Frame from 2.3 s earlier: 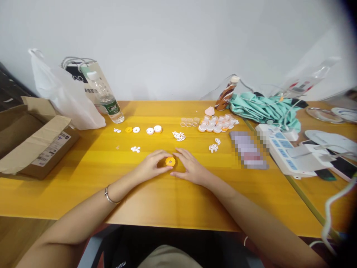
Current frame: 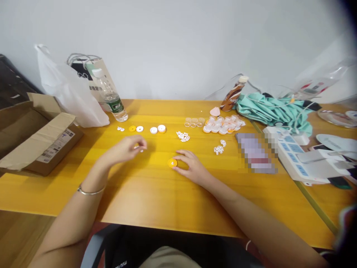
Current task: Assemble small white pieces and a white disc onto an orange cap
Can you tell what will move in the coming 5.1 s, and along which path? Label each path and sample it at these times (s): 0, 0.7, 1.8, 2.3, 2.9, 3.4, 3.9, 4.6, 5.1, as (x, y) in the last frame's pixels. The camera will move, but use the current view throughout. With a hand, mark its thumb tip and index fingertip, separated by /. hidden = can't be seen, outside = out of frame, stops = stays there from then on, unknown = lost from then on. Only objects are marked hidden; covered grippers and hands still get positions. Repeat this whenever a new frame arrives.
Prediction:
left hand: (143, 148)/(145, 149) (171, 162)/(173, 163) (171, 162)/(174, 160) (171, 164)/(175, 162) (170, 164)/(175, 161) (170, 165)/(175, 161) (170, 166)/(175, 162) (171, 167)/(173, 164) (135, 145)/(136, 144)

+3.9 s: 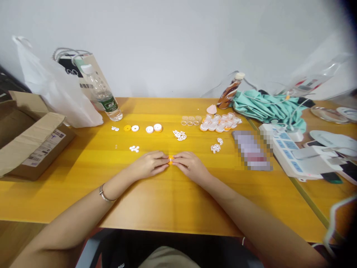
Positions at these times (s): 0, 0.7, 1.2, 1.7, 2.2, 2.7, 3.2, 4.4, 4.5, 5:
small white round piece: (131, 148) (131, 148) (131, 148) (131, 150) (133, 150) (134, 149) hidden (169, 161) stops
left hand: (166, 167)/(171, 162) (168, 167)/(169, 164) (130, 145)/(131, 145) (132, 148)/(132, 148) (133, 152)/(133, 150) (132, 152)/(133, 153) (165, 162)/(169, 162) (159, 158)/(166, 156) (149, 147)/(154, 145) (138, 144)/(139, 144)
right hand: (174, 162)/(170, 163) (172, 164)/(171, 162) (173, 163)/(171, 156) (173, 163)/(170, 156) (172, 163)/(170, 156) (172, 163)/(170, 156) (171, 164)/(167, 158) (172, 165)/(169, 157) stops

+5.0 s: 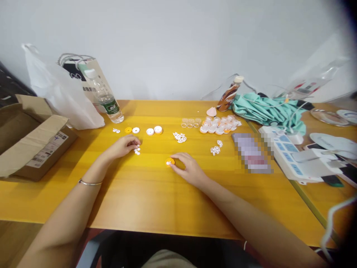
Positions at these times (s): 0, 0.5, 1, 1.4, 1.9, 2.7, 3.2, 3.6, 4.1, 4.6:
orange cap: (171, 162) (170, 163) (170, 162) (170, 162) (170, 163) (170, 161) (172, 162) (173, 161) (176, 160) (180, 159)
small white round piece: (168, 163) (168, 163) (168, 163) (168, 163) (168, 164) (168, 162) (170, 161) (171, 161) (174, 160) (176, 160)
small white round piece: (138, 146) (151, 153) (170, 163) (174, 160) hidden hidden (173, 162) (174, 162) (179, 160) (185, 159)
white disc: (150, 132) (150, 132) (150, 132) (150, 132) (150, 132) (150, 132) (150, 132) (150, 132) (150, 131) (158, 139)
left hand: (139, 146)/(140, 146) (140, 143)/(140, 144) (169, 165)/(171, 164) (171, 167)/(172, 159) (172, 167)/(173, 160) (171, 166)/(174, 158) (170, 162)/(172, 162) (170, 163)/(173, 161) (151, 135)/(149, 128) (157, 143)/(159, 134)
right hand: (172, 164)/(170, 159) (179, 157)/(176, 153) (175, 166)/(170, 164) (177, 162)/(173, 162) (176, 165)/(173, 164) (175, 167)/(173, 166) (173, 167)/(174, 158) (171, 168)/(172, 156) (176, 166)/(176, 153) (180, 167)/(180, 152)

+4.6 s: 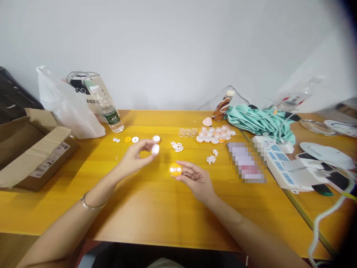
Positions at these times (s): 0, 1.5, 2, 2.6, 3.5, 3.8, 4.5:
white disc: (155, 150) (167, 165) (167, 170) (167, 169) (168, 172) (165, 170) (165, 171)
left hand: (155, 153)/(156, 145) (157, 173)/(170, 158) (160, 175)/(173, 163) (169, 174)/(175, 166) (167, 172)/(170, 173) (164, 170)/(167, 172) (162, 163)/(165, 163)
right hand: (176, 177)/(176, 162) (169, 178)/(167, 159) (169, 178)/(170, 166) (171, 170)/(168, 166) (167, 174)/(169, 170) (201, 152)/(202, 152) (208, 161)/(209, 159)

